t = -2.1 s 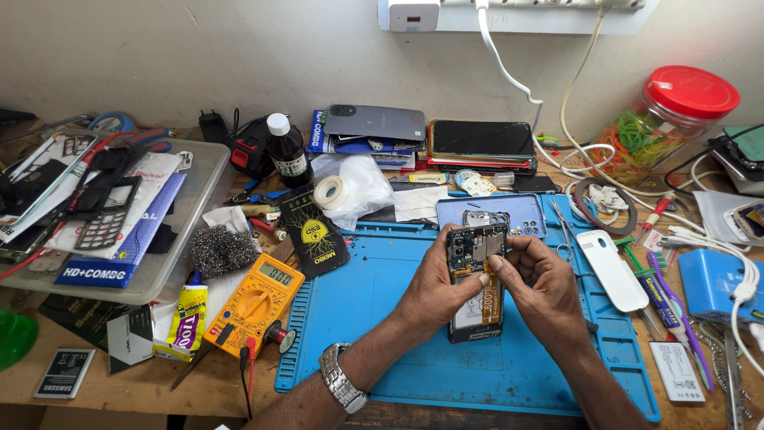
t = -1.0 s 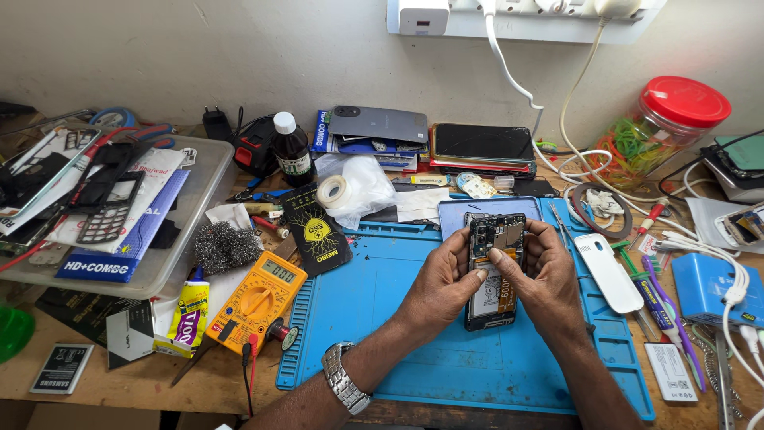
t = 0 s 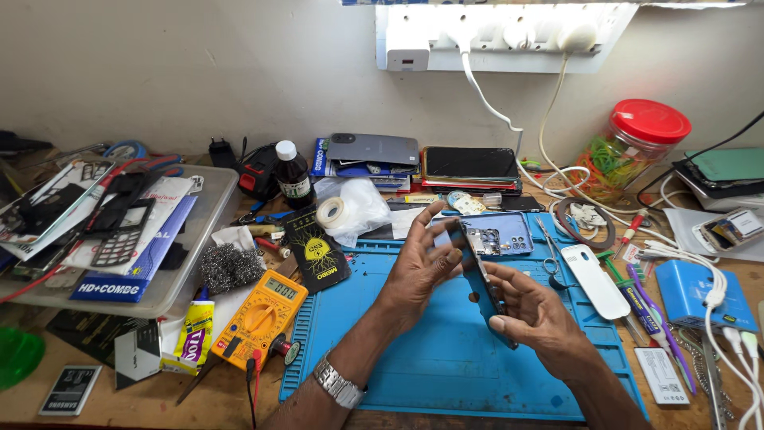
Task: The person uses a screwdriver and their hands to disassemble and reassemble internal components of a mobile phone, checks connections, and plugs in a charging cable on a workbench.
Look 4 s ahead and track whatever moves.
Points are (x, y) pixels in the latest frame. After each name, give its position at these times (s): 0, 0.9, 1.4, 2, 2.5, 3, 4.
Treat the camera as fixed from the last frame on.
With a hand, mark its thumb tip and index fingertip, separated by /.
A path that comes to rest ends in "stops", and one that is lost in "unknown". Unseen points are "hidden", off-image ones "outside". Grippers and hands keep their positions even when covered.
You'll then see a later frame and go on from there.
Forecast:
opened black smartphone: (481, 283) (483, 258) (475, 259) (435, 294) (399, 293) (415, 291) (436, 263)
white multi-head charging cable: (714, 299) (714, 299) (714, 299) (714, 299) (686, 299) (706, 337) (516, 324)
left hand: (456, 253)/(438, 206) (473, 261)/(498, 260) (469, 266)/(484, 265) (439, 322)/(439, 296) (408, 318)/(398, 289) (424, 310)/(419, 279) (439, 271)/(442, 267)
right hand: (491, 324)/(482, 269) (508, 294)/(492, 263) outside outside (675, 243)/(671, 228) (716, 291)/(702, 258) (498, 322)/(513, 285)

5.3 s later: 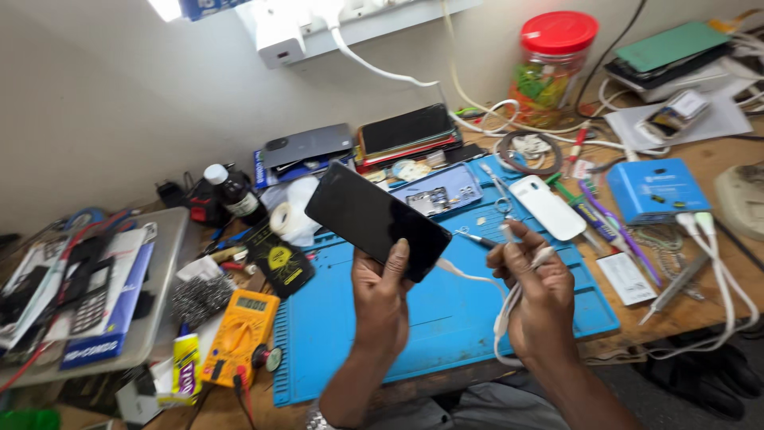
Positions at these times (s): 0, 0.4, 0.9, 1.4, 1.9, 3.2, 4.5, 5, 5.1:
opened black smartphone: (378, 222) (436, 215) (437, 232) (436, 235) (440, 232) (455, 237) (458, 241) stops
white multi-head charging cable: (507, 305) (491, 350) (478, 347) (476, 349) (476, 347) (478, 345) (463, 355) stops
metal tweezers: (676, 287) (676, 287) (676, 287) (715, 286) (724, 281) (711, 272) stops
left hand: (401, 249)/(393, 234) (437, 230)/(443, 223) (432, 243)/(443, 231) (431, 246)/(443, 231) (441, 253)/(446, 230) (451, 259)/(449, 259) stops
right hand: (497, 252)/(498, 234) (505, 314)/(531, 262) (579, 296)/(587, 273) (720, 322)/(742, 303) (723, 289)/(742, 281) (478, 274)/(473, 264) stops

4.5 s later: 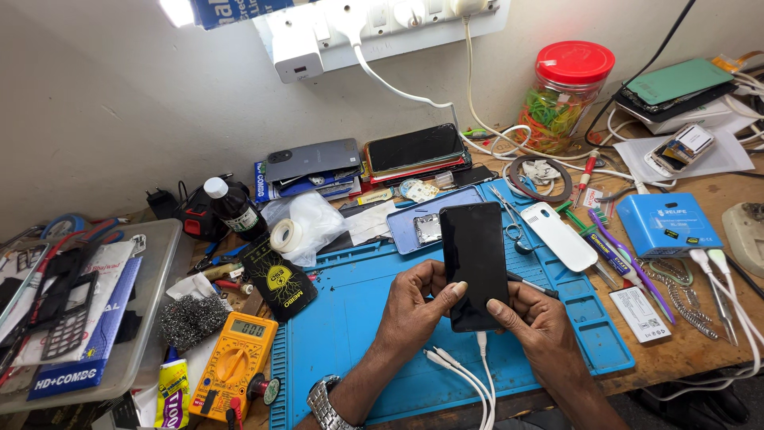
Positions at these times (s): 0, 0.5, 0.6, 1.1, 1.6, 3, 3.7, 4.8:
opened black smartphone: (475, 266) (477, 267) (477, 268) (469, 266) (472, 268) (469, 268) (450, 257) (344, 264)
left hand: (463, 285)/(460, 284) (464, 286)/(461, 286) (464, 286)/(461, 286) (460, 282)/(452, 285) (467, 286)/(465, 288) (466, 285)/(461, 288) (457, 278)/(460, 272) (293, 261)/(372, 222)
right hand: (492, 306)/(484, 296) (494, 306)/(486, 295) (495, 307)/(486, 296) (488, 302)/(475, 288) (500, 302)/(486, 292) (500, 302)/(485, 292) (495, 313)/(486, 306) (575, 372)/(574, 339)

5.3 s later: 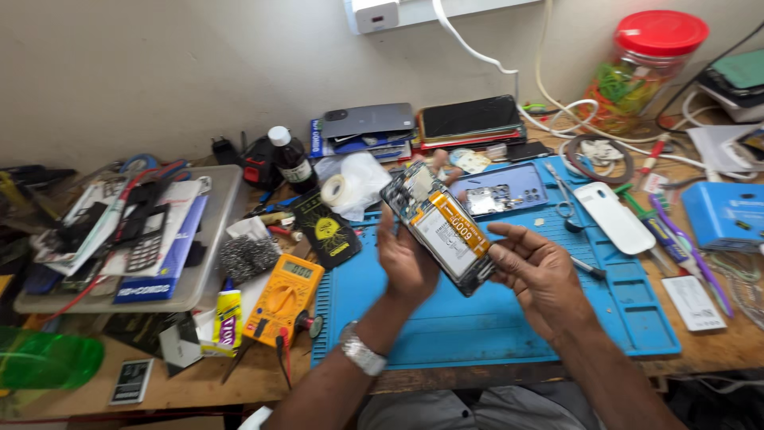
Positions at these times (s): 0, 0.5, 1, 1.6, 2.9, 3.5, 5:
opened black smartphone: (439, 228) (459, 278) (449, 282) (458, 281) (419, 284) (417, 285) (456, 279)
black and silver precision screwdriver: (580, 264) (560, 254) (542, 245) (587, 284) (465, 316) (455, 324) (533, 259)
left hand: (380, 203)/(422, 162) (433, 314)/(429, 248) (425, 317)/(415, 254) (480, 352)/(465, 290) (409, 312)/(405, 287) (408, 313)/(396, 279) (482, 346)/(467, 287)
right hand: (498, 250)/(490, 230) (503, 256)/(496, 248) (536, 260)/(540, 238) (582, 286)/(574, 254) (453, 304)/(445, 294) (426, 309)/(426, 304) (510, 275)/(536, 225)

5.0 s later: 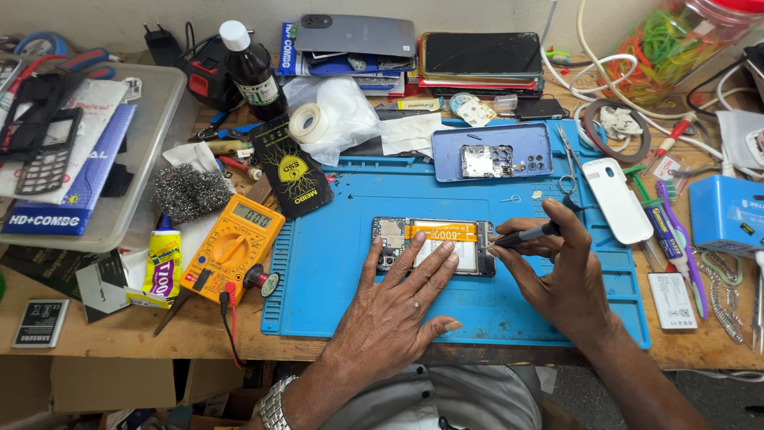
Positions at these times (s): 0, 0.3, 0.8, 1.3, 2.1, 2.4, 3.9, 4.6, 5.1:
opened black smartphone: (433, 247) (433, 247) (433, 247) (433, 247) (433, 247) (433, 247) (433, 247) (433, 247) (455, 245)
black and silver precision screwdriver: (525, 235) (520, 236) (506, 236) (499, 229) (505, 220) (510, 220) (509, 224) (537, 207) (528, 210)
left hand: (458, 327)/(451, 260) (457, 326)/(451, 260) (458, 326)/(452, 259) (473, 239)/(496, 163) (497, 246)/(522, 178) (502, 253)/(525, 180) (462, 239)/(466, 227) (475, 250)/(480, 244) (470, 290)/(480, 223)
right hand: (500, 252)/(548, 201) (496, 253)/(537, 207) (484, 253)/(509, 211) (501, 243)/(504, 194) (503, 236)/(509, 201) (502, 238)/(511, 201) (501, 252)/(508, 197) (522, 231)/(566, 162) (513, 229)/(531, 176)

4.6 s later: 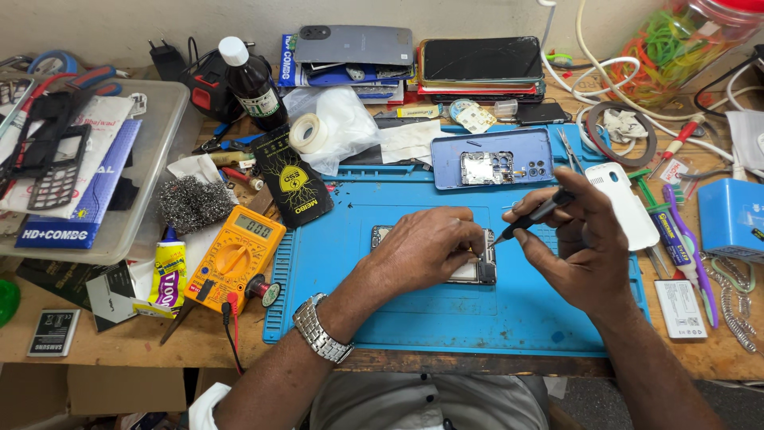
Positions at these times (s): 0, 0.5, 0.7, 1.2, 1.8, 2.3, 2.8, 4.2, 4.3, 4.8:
black and silver precision screwdriver: (531, 216) (522, 220) (519, 219) (520, 218) (519, 218) (513, 216) (519, 217) (514, 213) (518, 211) (507, 215)
left hand: (471, 259)/(476, 253) (466, 299)/(476, 231) (464, 296)/(473, 231) (461, 286)/(469, 225) (460, 284)/(469, 222) (471, 280)/(482, 209) (516, 234)/(528, 170) (496, 234)/(515, 181) (504, 240)/(513, 180) (500, 240)/(520, 172)
right hand: (517, 240)/(558, 171) (508, 238)/(524, 186) (506, 238)/(523, 186) (501, 237)/(520, 192) (495, 235)/(526, 194) (499, 233)/(513, 187) (509, 232)/(522, 189) (509, 231)/(518, 188) (505, 236)/(519, 185) (506, 232)/(517, 178)

